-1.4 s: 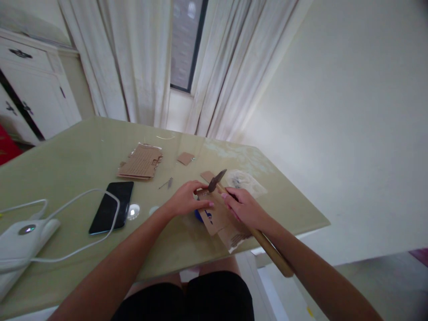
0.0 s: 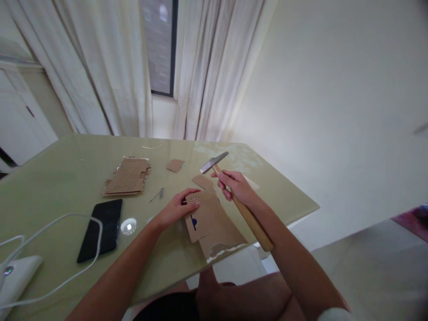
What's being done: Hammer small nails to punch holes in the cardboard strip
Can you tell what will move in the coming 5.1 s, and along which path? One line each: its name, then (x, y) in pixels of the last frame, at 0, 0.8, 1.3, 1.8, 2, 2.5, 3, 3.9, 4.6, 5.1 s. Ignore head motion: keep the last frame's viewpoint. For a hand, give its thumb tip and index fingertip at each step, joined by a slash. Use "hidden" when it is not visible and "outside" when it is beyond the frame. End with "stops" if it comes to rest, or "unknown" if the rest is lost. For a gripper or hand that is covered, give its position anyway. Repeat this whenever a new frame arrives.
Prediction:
hammer with wooden handle: (237, 200) (228, 201) (225, 203) (224, 203) (224, 203) (224, 203) (224, 203) (246, 215) (245, 215) (243, 220)
small metal nail: hidden (155, 193) (171, 180) (195, 197) (196, 197) (196, 197) (197, 197) (200, 196) stops
left hand: (202, 202)/(201, 192) (156, 188)/(151, 191) (171, 182)/(169, 181) (194, 194)/(194, 197) (195, 195)/(194, 197) (195, 195)/(195, 197) (194, 196)/(194, 197) (199, 197)/(199, 197) (199, 197)/(200, 200) (200, 199)/(200, 201)
right hand: (216, 173)/(212, 177) (218, 176)/(212, 176) (214, 178)/(209, 177) (212, 178)/(208, 179) (212, 178)/(209, 179) (213, 179)/(208, 179) (213, 178)/(208, 179) (219, 189)/(226, 203) (218, 191)/(226, 205) (216, 195)/(224, 208)

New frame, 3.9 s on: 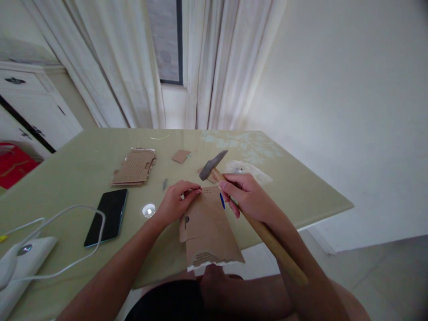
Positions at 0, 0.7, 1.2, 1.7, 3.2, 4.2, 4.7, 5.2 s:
hammer with wooden handle: (249, 216) (248, 216) (246, 221) (244, 219) (233, 201) (229, 205) stops
small metal nail: hidden hidden hidden hidden (165, 185) (175, 168) (194, 186) (196, 191)
left hand: (200, 190)/(201, 191) (200, 191)/(201, 194) (201, 193)/(201, 195) (201, 194)/(201, 195) (164, 187)/(160, 189) (174, 172)/(171, 171) (194, 187)/(192, 187) (194, 191)/(193, 191)
right hand: (218, 183)/(226, 200) (216, 186)/(225, 202) (215, 190)/(224, 205) (215, 189)/(223, 204) (218, 175)/(213, 177) (215, 177)/(209, 178) stops

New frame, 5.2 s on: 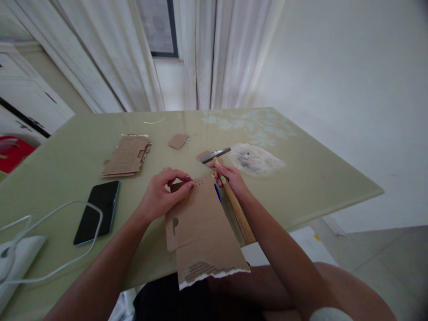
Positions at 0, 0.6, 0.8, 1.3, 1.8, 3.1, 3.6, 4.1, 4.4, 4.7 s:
hammer with wooden handle: (232, 196) (232, 196) (232, 196) (232, 195) (242, 199) (246, 228) (242, 223) (237, 182) (235, 186) (235, 186)
left hand: (190, 183)/(189, 183) (190, 183)/(189, 183) (190, 183)/(190, 183) (190, 184)/(192, 183) (192, 184)/(195, 185) (192, 188)/(195, 190) (201, 195)/(197, 174) (171, 165)/(171, 164) (161, 175)/(159, 174) (160, 176)/(158, 178)
right hand: (216, 165)/(210, 166) (217, 165)/(210, 166) (217, 165)/(210, 166) (217, 165)/(210, 166) (225, 164)/(217, 167) (208, 189)/(220, 206) (205, 188)/(217, 205) (218, 152)/(211, 155) (219, 158)/(212, 160) (219, 158)/(213, 159)

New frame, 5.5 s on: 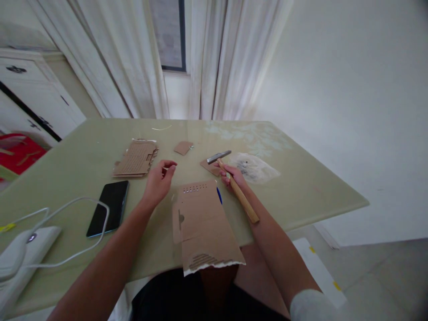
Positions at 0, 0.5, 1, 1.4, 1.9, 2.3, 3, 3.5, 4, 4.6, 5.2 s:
hammer with wooden handle: (236, 187) (236, 188) (235, 188) (234, 189) (234, 190) (233, 189) (234, 190) (232, 191) (231, 190) (252, 188) (252, 183)
long cardboard strip with holes: (205, 226) (205, 226) (205, 226) (205, 226) (205, 226) (205, 226) (210, 229) (211, 228) (211, 230) (215, 233) (214, 232)
small metal nail: (176, 165) (196, 184) (199, 185) (200, 185) (201, 185) (202, 185) (202, 186) (207, 185) stops
left hand: (174, 166)/(175, 166) (193, 181)/(195, 183) (195, 182)/(199, 185) (196, 184)/(199, 184) (196, 183)/(199, 184) (196, 184)/(200, 184) (197, 185)/(202, 186) (203, 184)/(205, 186) (201, 187)/(204, 188) (204, 187)/(208, 188) (205, 187)/(208, 189)
right hand: (221, 165)/(214, 165) (220, 165)/(214, 165) (219, 165)/(213, 166) (217, 165)/(213, 166) (218, 165)/(213, 166) (217, 164)/(213, 166) (217, 165)/(213, 167) (216, 166)/(211, 167) (212, 170)/(207, 173) (240, 176)/(225, 174) (234, 172)/(225, 180)

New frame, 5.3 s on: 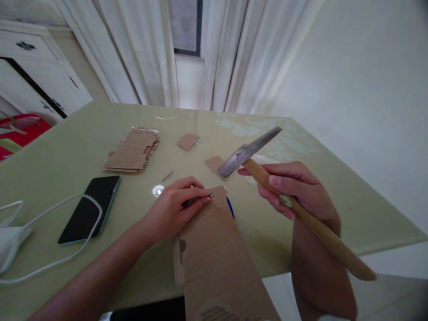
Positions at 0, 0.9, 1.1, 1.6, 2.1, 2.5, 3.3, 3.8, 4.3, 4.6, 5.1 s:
hammer with wooden handle: (291, 203) (284, 230) (289, 224) (282, 233) (276, 222) (265, 193) (251, 191) (250, 192) (249, 192) (250, 192) (256, 192)
small metal nail: hidden hidden hidden hidden hidden hidden (173, 176) (175, 161) (210, 191) stops
left hand: (207, 198)/(212, 200) (208, 199)/(211, 203) (208, 200)/(211, 201) (206, 200)/(207, 205) (215, 211)/(213, 188) (209, 198)/(208, 184) (169, 176)/(169, 178) (174, 160)/(176, 161) (207, 189)/(208, 190) (210, 191)/(211, 194) (211, 194)/(211, 196)
right hand: (263, 179)/(242, 179) (247, 208)/(238, 218) (254, 195)/(248, 213) (240, 212)/(237, 222) (238, 200)/(240, 216) (244, 168)/(230, 171) (233, 163)/(226, 163) (232, 164)/(226, 164) (231, 164)/(224, 165) (231, 164)/(225, 165) (234, 164)/(226, 165)

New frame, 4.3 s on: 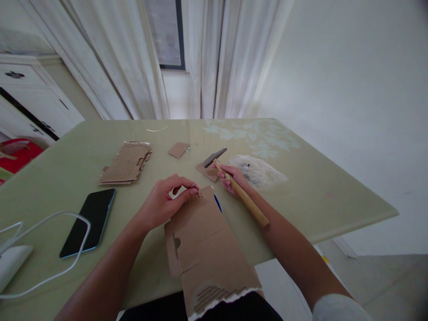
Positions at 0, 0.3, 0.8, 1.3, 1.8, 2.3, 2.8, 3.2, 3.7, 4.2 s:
hammer with wooden handle: (237, 189) (238, 189) (242, 188) (253, 202) (260, 215) (259, 214) (261, 221) (254, 200) (241, 190) (238, 191)
small metal nail: (158, 187) (158, 187) (158, 187) (158, 187) (158, 187) (158, 187) (158, 187) (163, 186) (167, 186) (194, 189)
left hand: (195, 189)/(197, 191) (198, 191)/(200, 194) (199, 193)/(200, 196) (199, 195)/(199, 199) (199, 197)/(198, 203) (200, 198)/(200, 201) (207, 210)/(203, 195) (202, 200)/(201, 186) (164, 185)/(163, 187) (189, 181)/(193, 183)
right hand: (219, 165)/(213, 167) (219, 166)/(213, 167) (220, 165)/(213, 167) (231, 186)/(222, 193) (225, 202)/(229, 214) (225, 193)/(235, 209) (219, 204)/(234, 217) (226, 187)/(224, 196) (219, 166)/(212, 169) (217, 170)/(211, 172)

